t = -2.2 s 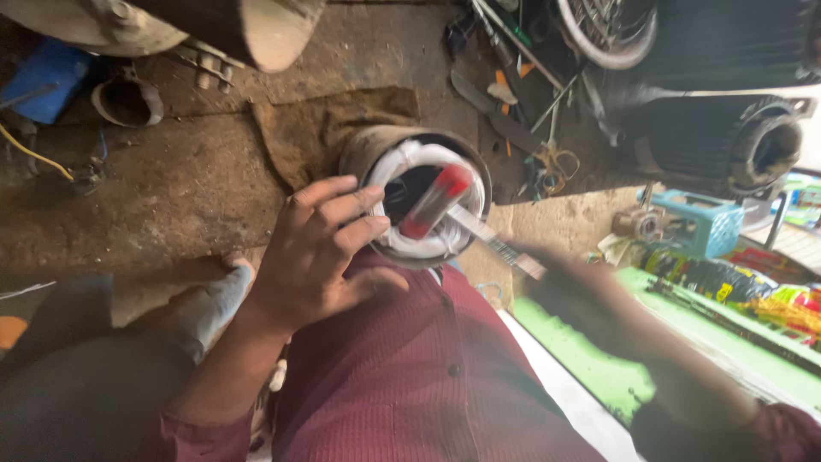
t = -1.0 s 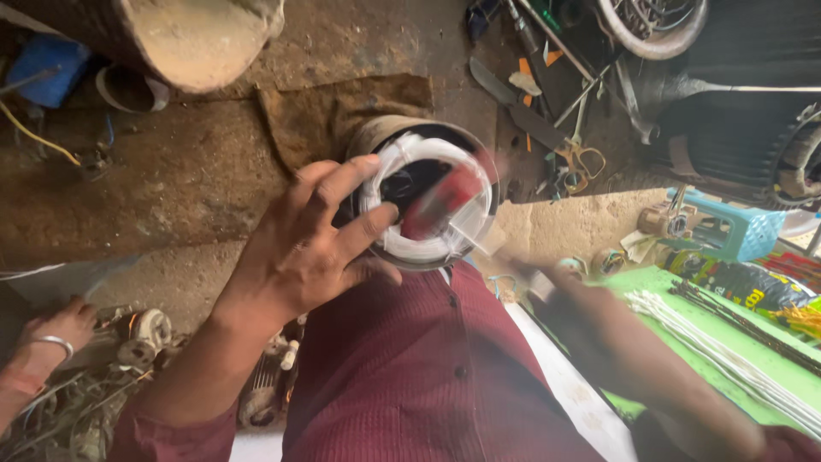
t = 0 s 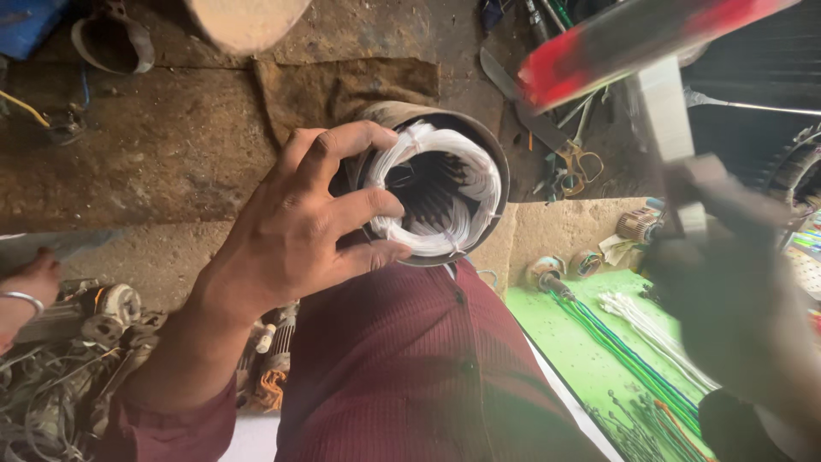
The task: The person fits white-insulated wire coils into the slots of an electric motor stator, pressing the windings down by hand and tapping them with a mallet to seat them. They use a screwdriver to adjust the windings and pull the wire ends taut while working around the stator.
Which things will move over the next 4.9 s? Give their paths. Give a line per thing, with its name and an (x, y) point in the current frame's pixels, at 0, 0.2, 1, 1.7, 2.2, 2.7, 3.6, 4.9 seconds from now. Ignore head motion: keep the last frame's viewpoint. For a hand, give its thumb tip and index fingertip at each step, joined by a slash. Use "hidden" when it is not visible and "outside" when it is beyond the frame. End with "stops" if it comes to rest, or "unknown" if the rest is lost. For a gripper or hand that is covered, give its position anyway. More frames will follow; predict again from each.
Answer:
red-tipped mallet with metal handle: (670, 135) (522, 225) (538, 211) (542, 208) (469, 245) (549, 225) (482, 316) (484, 277)
left hand: (407, 258)/(385, 211) (408, 259)/(386, 214) (411, 256)/(389, 215) (402, 254)/(410, 155) (416, 263)/(409, 163) (408, 245)/(388, 210) (409, 245)/(376, 180) (406, 258)/(375, 190)
right hand: (601, 293)/(585, 240) (598, 298)/(570, 240) (611, 292)/(593, 249) (536, 294)/(540, 242) (528, 323)/(519, 264) (588, 315)/(585, 250) (598, 312)/(557, 294) (570, 277)/(530, 285)

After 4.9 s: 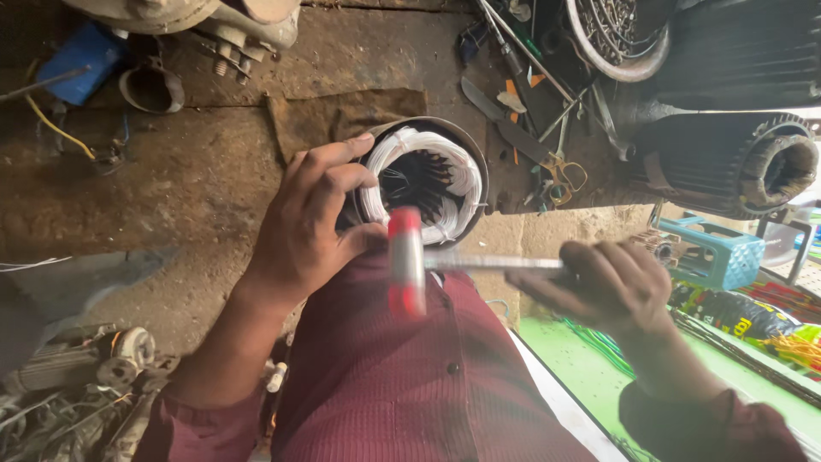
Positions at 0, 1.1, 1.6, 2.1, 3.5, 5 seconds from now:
steel motor stator with white windings: (419, 185) (423, 187) (432, 195) (433, 197) (432, 196) (423, 200)
red-tipped mallet with metal handle: (472, 262) (551, 121) (512, 136) (514, 159) stops
long green-handled screwdriver: hidden outside outside outside outside (771, 212)
left hand: (398, 239)/(367, 178) (429, 230)/(357, 195) (429, 227)/(374, 208) (429, 230)/(374, 204) (433, 227)/(369, 204) (478, 250)/(403, 154)
right hand: (553, 259)/(515, 265) (565, 170)/(568, 143) (536, 160)/(534, 135) (571, 109)/(576, 90) outside outside

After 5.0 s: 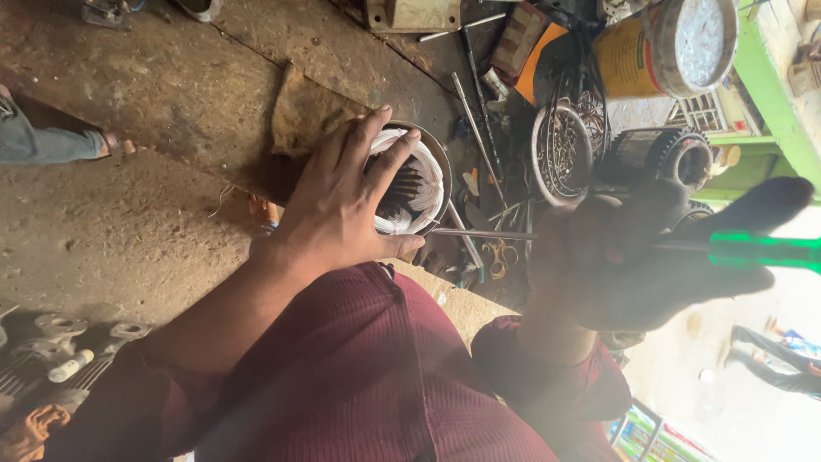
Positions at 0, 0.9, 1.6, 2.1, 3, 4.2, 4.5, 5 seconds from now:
long green-handled screwdriver: (641, 244) (570, 318) (566, 316) (515, 176) (514, 353) (515, 322) (480, 367) (475, 287)
left hand: (419, 251)/(413, 128) (420, 234)/(412, 142) (420, 237)/(416, 147) (418, 236)/(420, 154) (421, 239)/(412, 145) (416, 144)/(404, 120) (413, 143)/(408, 122) (410, 134)/(405, 116)
right hand: (795, 261)/(718, 194) (636, 365)/(580, 319) (586, 344)/(530, 314) (525, 189)/(483, 180) (498, 350)/(475, 330) (487, 273)/(483, 284) (455, 370)/(434, 346) (443, 244)/(413, 262)

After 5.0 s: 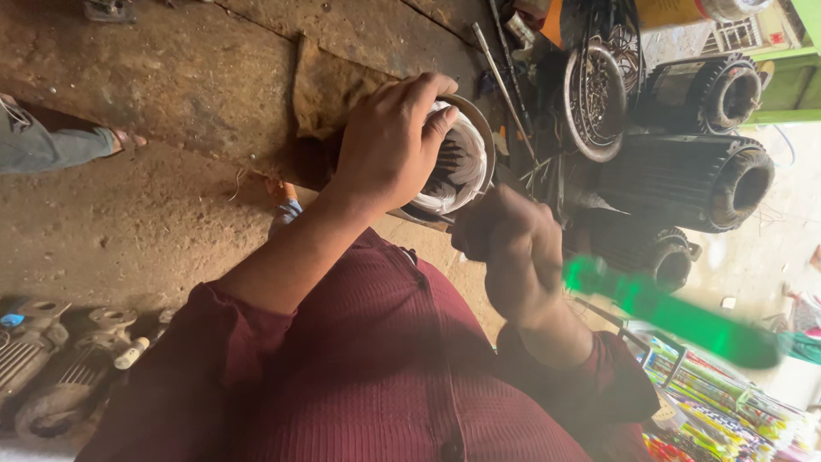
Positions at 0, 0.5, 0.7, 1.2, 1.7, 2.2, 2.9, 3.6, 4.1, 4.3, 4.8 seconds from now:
steel motor stator with white windings: (440, 159) (438, 157) (438, 151) (433, 157) (437, 158) (440, 158) (453, 166) (443, 157) (390, 148) (394, 134) (407, 166)
long green-handled screwdriver: (552, 269) (507, 246) (475, 204) (566, 312) (575, 341) (555, 207) (631, 240) (754, 225) (712, 235) (722, 218) (764, 247)
left hand: (455, 108)/(448, 89) (451, 109)/(448, 89) (451, 113)/(448, 89) (449, 105)/(448, 92) (451, 106)/(451, 90) (455, 111)/(456, 89) (463, 112)/(461, 94) (506, 193)/(458, 189) (409, 217)/(383, 178) (436, 188)/(408, 166) (425, 244)/(406, 203)
right hand: (522, 233)/(478, 246) (494, 214)/(457, 234) (440, 165)/(424, 198) (544, 292)/(491, 288) (524, 331)/(496, 298) (558, 184)/(481, 211) (548, 226)/(519, 223) (799, 207)/(678, 213) (717, 228)/(651, 198) (768, 235)/(712, 189) (806, 273)/(738, 245)

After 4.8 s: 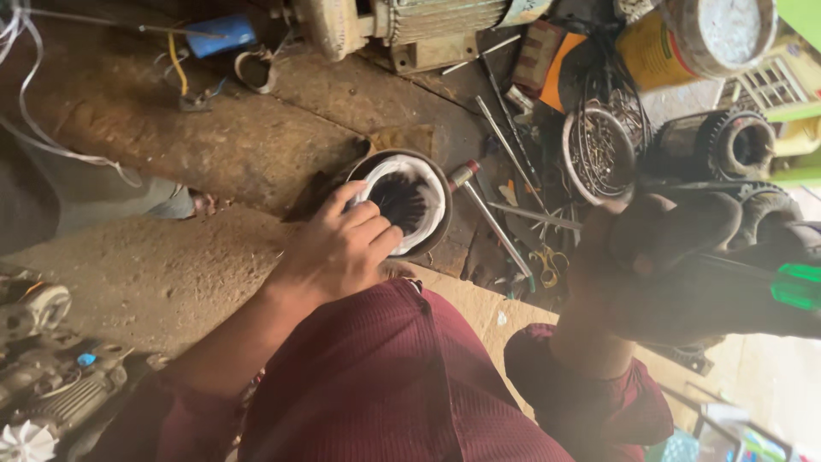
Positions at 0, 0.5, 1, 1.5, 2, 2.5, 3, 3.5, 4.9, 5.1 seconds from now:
long green-handled screwdriver: (712, 259) (594, 165) (507, 205) (487, 142) (447, 233) (511, 217) (554, 229) (517, 322) (601, 218) (528, 212)
left hand: (414, 271)/(398, 234) (400, 182)/(396, 142) (403, 165)/(395, 141) (404, 165)/(393, 140) (399, 172)/(386, 133) (407, 164)/(399, 145) (411, 168)/(422, 151) (415, 170)/(426, 154) (332, 206)/(328, 169) (394, 246)/(388, 195)
right hand: (756, 283)/(686, 258) (683, 195)/(621, 137) (506, 194)/(487, 183) (477, 127)/(446, 123) (413, 214)/(429, 216) (516, 232)/(480, 212) (570, 253)/(516, 218) (491, 282)/(471, 293) (630, 222)/(599, 208) (566, 220)/(544, 206)

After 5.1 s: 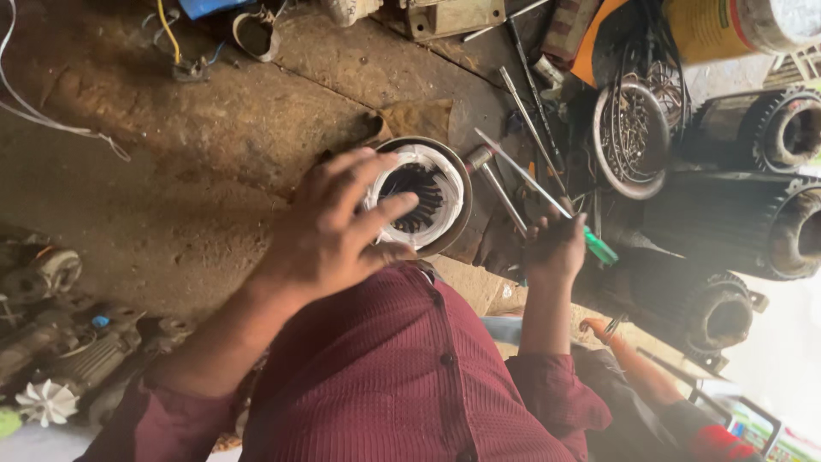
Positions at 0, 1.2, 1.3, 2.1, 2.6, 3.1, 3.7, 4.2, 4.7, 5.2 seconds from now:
steel motor stator with white windings: (412, 198) (417, 212) (423, 215) (483, 258) (452, 241) (358, 163) (437, 183) (432, 181) stops
long green-handled screwdriver: (549, 199) (540, 177) stops
left hand: (408, 249)/(402, 193) (368, 275)/(340, 240) (374, 277)/(352, 243) (459, 214)/(436, 212) (430, 243)/(397, 223) (412, 203)/(374, 190) (468, 250)/(460, 197) (424, 234)/(427, 211) (433, 171)/(385, 118) (415, 153)/(379, 133)
right hand: (591, 211)/(567, 194) (413, 270)/(422, 234) (424, 273)/(434, 242) (537, 295)/(518, 275) (519, 274)/(501, 261) (441, 183)/(406, 187) (519, 258)/(500, 246) (464, 261)/(463, 226) (450, 254)/(445, 220) (447, 235)/(442, 211)

